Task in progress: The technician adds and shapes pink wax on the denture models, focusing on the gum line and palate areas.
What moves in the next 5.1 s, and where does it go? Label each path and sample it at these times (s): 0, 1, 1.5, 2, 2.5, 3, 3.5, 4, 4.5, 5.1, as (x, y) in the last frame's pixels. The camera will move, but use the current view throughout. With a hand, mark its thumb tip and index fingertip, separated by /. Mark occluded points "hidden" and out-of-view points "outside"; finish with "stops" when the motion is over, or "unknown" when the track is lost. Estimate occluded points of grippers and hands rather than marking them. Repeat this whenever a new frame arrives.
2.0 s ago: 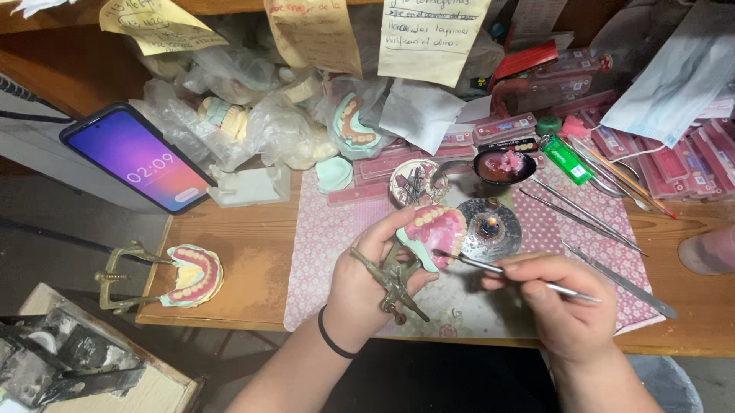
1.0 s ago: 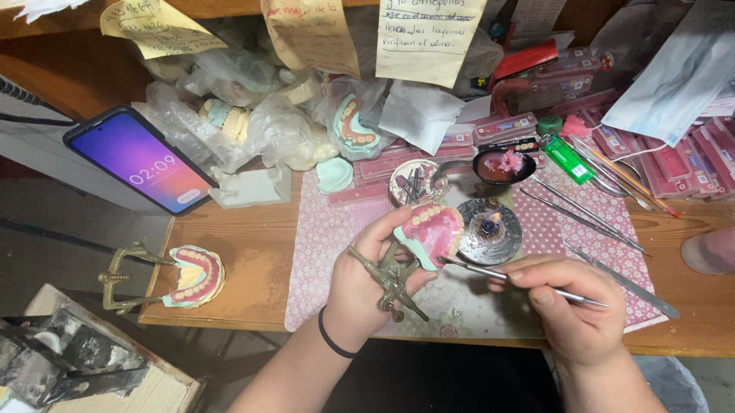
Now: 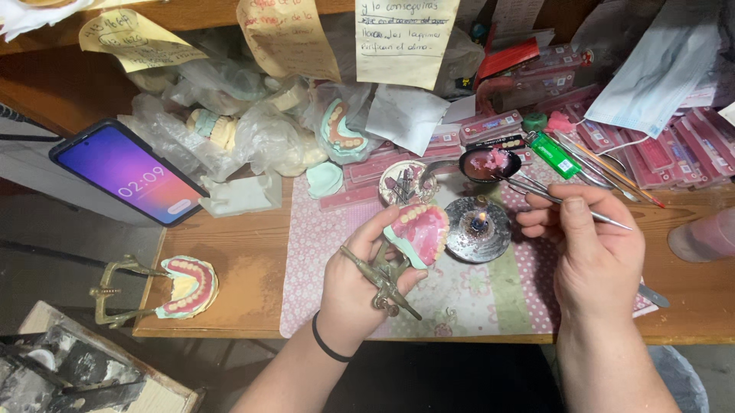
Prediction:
metal wax spatula: (563, 203) (511, 273) (509, 273) (522, 273) (559, 203) (513, 269) (508, 275) (508, 274) (509, 274) (512, 270)
right hand: (570, 193)/(553, 192) (523, 280)/(506, 271) (521, 280)/(504, 275) (528, 288)/(512, 277) (565, 196)/(553, 193) (523, 281)/(507, 265) (519, 286)/(500, 274) (520, 282)/(504, 273) (521, 285)/(502, 276) (526, 281)/(507, 271)

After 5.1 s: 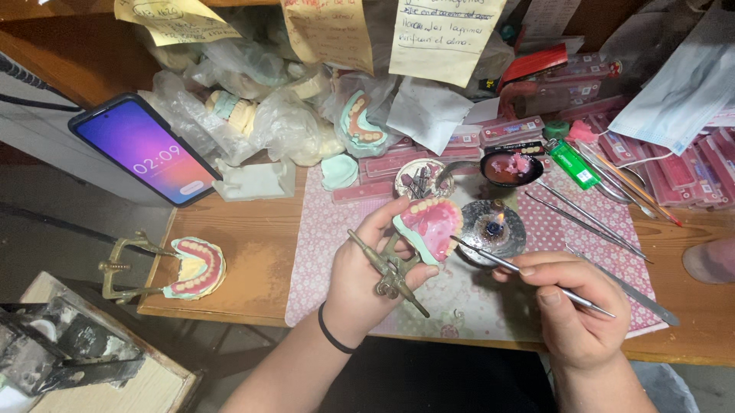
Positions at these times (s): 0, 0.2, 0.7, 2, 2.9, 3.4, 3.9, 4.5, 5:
metal wax spatula: (532, 276) (532, 277) (560, 274) (526, 291) (533, 292) (496, 304) (522, 303) (516, 306) (522, 304)
right hand: (546, 288)/(525, 278) (545, 289)/(525, 280) (566, 288)/(554, 269) (537, 301)/(517, 298) (553, 308)/(521, 290) (510, 344)/(495, 309) (544, 339)/(524, 308) (533, 343)/(516, 312) (537, 331)/(518, 308)

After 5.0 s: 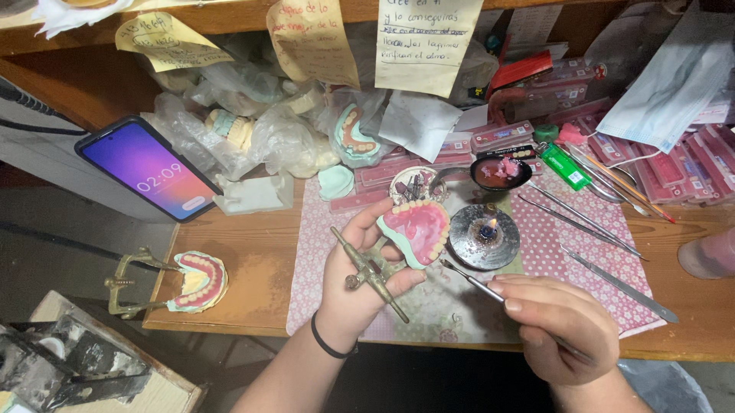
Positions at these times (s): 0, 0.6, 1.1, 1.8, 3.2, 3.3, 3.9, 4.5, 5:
upper wax denture model on brass articulator arm: (408, 235) (410, 236) (413, 236) (410, 239) (416, 243) stops
metal wax spatula: (511, 304) (540, 297) (575, 215) (503, 286) (504, 270) (504, 270) (517, 267) (524, 268) (568, 239)
left hand: (422, 277)/(391, 206) (422, 279)/(392, 208) (427, 279)/(398, 207) (422, 280)/(396, 209) (423, 287)/(401, 211) (423, 287)/(402, 211) stops
right hand: (527, 330)/(508, 307) (552, 315)/(534, 298) (581, 206)/(567, 204) (516, 299)/(499, 285) (527, 271)/(511, 264) (526, 271)/(510, 264) (545, 266)/(528, 261) (552, 267)/(534, 260) (599, 229)/(570, 233)

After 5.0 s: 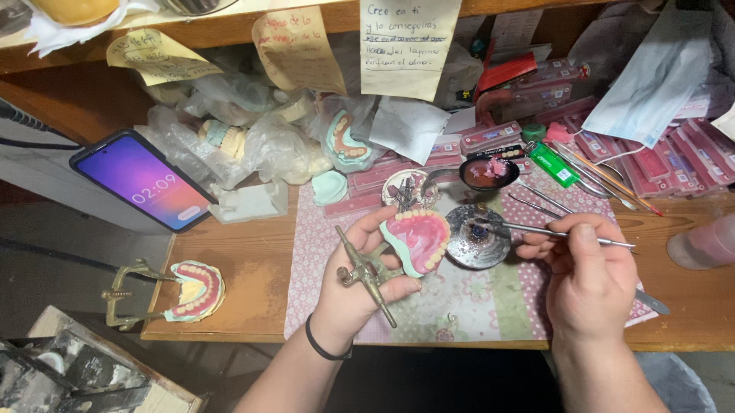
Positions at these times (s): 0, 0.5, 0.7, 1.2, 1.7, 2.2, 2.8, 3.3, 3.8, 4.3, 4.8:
upper wax denture model on brass articulator arm: (409, 243) (408, 240) (410, 242) (406, 238) (409, 243) (413, 248) (412, 247) (416, 250) (418, 253) (421, 253) (414, 239)
metal wax spatula: (554, 233) (556, 235) (554, 242) (494, 302) (529, 279) (512, 281) (522, 276) (511, 275) (511, 268) (537, 255) (565, 228)
left hand: (418, 288)/(395, 212) (419, 283)/(394, 211) (420, 285)/(395, 211) (418, 279)/(390, 211) (417, 286)/(396, 213) (417, 294)/(399, 217) (417, 293)/(397, 215) (418, 297)/(403, 218) (418, 302)/(404, 219) (424, 300)/(407, 220) (415, 287)/(390, 213)
right hand: (582, 222)/(556, 227) (578, 221)/(557, 230) (582, 232)/(556, 236) (511, 330)/(490, 305) (554, 293)/(529, 279) (539, 291)/(515, 279) (549, 286)/(524, 274) (533, 277)/(514, 270) (544, 263)/(521, 260) (573, 246)/(551, 247) (600, 226)/(569, 226)

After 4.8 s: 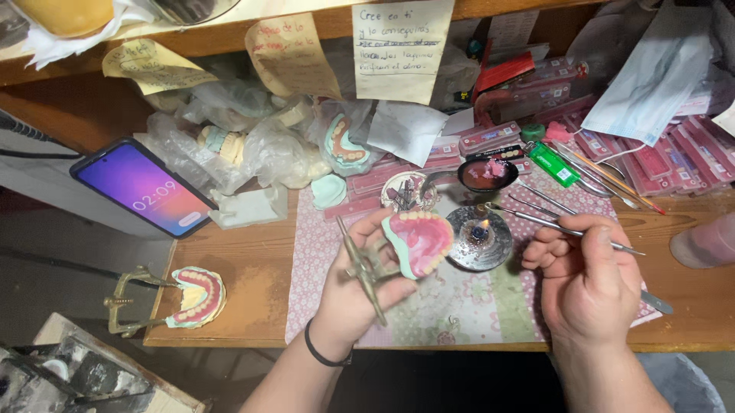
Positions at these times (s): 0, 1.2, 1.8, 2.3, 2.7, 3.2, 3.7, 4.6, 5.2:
upper wax denture model on brass articulator arm: (411, 243) (392, 231) (394, 239) (399, 259) (405, 255) (400, 255) (399, 254) (404, 253) (406, 255)
metal wax spatula: (563, 229) (556, 234) (556, 237) (553, 236) (554, 237) (550, 239) (550, 243) (555, 245) (543, 270)
left hand: (412, 292)/(387, 217) (382, 265)/(367, 204) (398, 300)/(386, 212) (421, 294)/(367, 206) (421, 293)/(388, 231) (424, 291)/(395, 231) (422, 285)/(397, 233) stops
right hand: (598, 227)/(567, 227) (571, 225)/(553, 227) (572, 225)/(551, 230) (570, 224)/(550, 230) (572, 224)/(547, 228) (560, 229)/(547, 236) (563, 234)/(537, 235) (560, 237)/(543, 237) (537, 268)/(523, 264)

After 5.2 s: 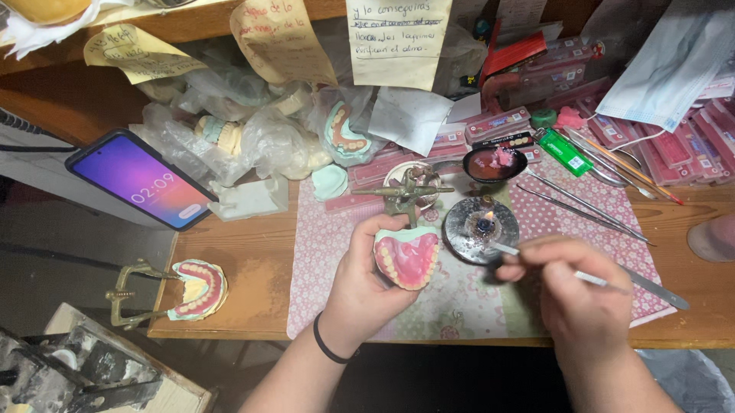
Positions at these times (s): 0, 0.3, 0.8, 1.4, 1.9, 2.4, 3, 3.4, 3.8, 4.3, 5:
metal wax spatula: (551, 267) (506, 284) (506, 280) (506, 283) (506, 289) (503, 294) (505, 299) (504, 292) (504, 294) (550, 241) (553, 241)
right hand: (545, 265)/(530, 260) (508, 290)/(488, 283) (508, 284)/(489, 276) (507, 287)/(487, 282) (509, 294)/(488, 286) (510, 305)/(485, 296) (511, 310)/(482, 299) (511, 303)/(485, 296) (509, 301)/(484, 297) (557, 232)/(540, 233) (564, 231)/(543, 232)

